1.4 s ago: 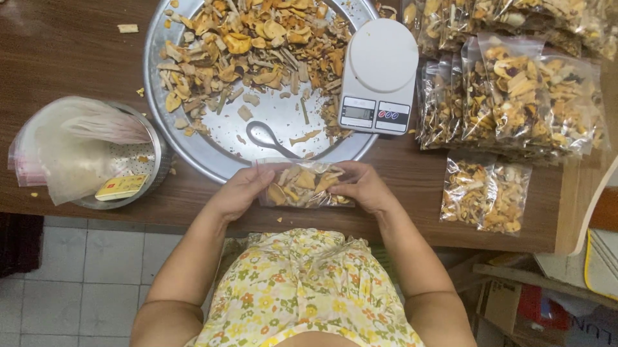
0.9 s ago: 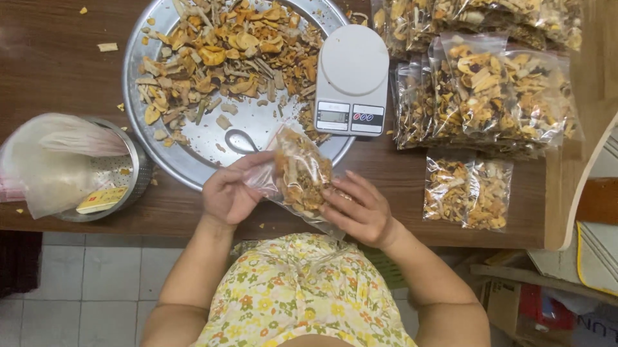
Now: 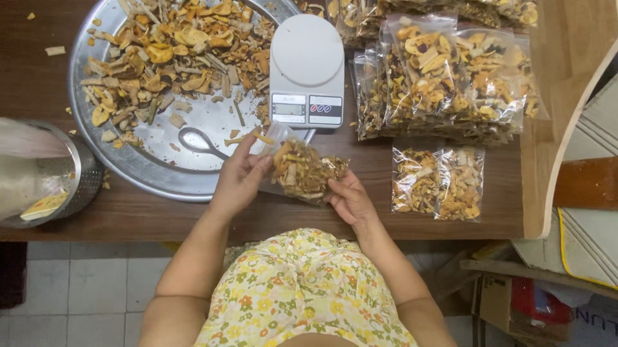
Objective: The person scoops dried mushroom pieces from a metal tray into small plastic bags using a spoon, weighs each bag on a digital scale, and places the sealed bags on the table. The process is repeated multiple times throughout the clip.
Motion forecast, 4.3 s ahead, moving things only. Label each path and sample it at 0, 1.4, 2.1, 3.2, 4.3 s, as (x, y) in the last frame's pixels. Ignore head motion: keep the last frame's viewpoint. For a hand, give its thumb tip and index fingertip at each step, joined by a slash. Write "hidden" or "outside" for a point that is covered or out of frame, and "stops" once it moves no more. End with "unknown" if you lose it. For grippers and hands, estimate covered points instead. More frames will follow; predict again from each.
clear zip bag of dried mushroom pieces: (303, 170) (308, 170) (305, 173) (312, 184) (342, 179)
left hand: (272, 163)/(264, 131) (284, 166)/(284, 166) (277, 162)/(275, 167) (269, 190)/(271, 164) (311, 166)/(319, 167)
right hand: (330, 182)/(331, 165) (320, 178)/(320, 159) (322, 181)/(321, 162) (335, 193)/(338, 181) (320, 205)/(332, 169)

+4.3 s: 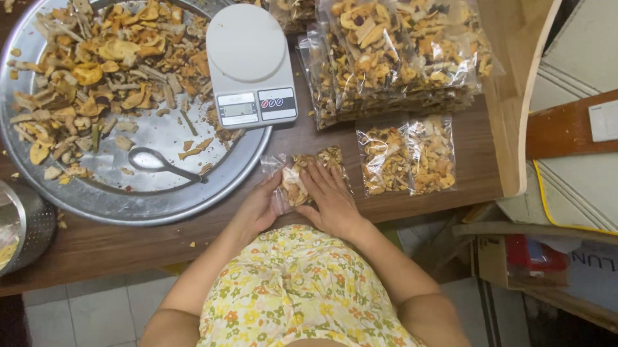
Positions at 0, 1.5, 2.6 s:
clear zip bag of dried mushroom pieces: (309, 177) (439, 158) (432, 161)
left hand: (281, 168)/(291, 166) (301, 167)/(309, 166) (188, 176)/(193, 168)
right hand: (297, 206)/(303, 168) (457, 126)/(462, 123) (273, 184)/(268, 170)

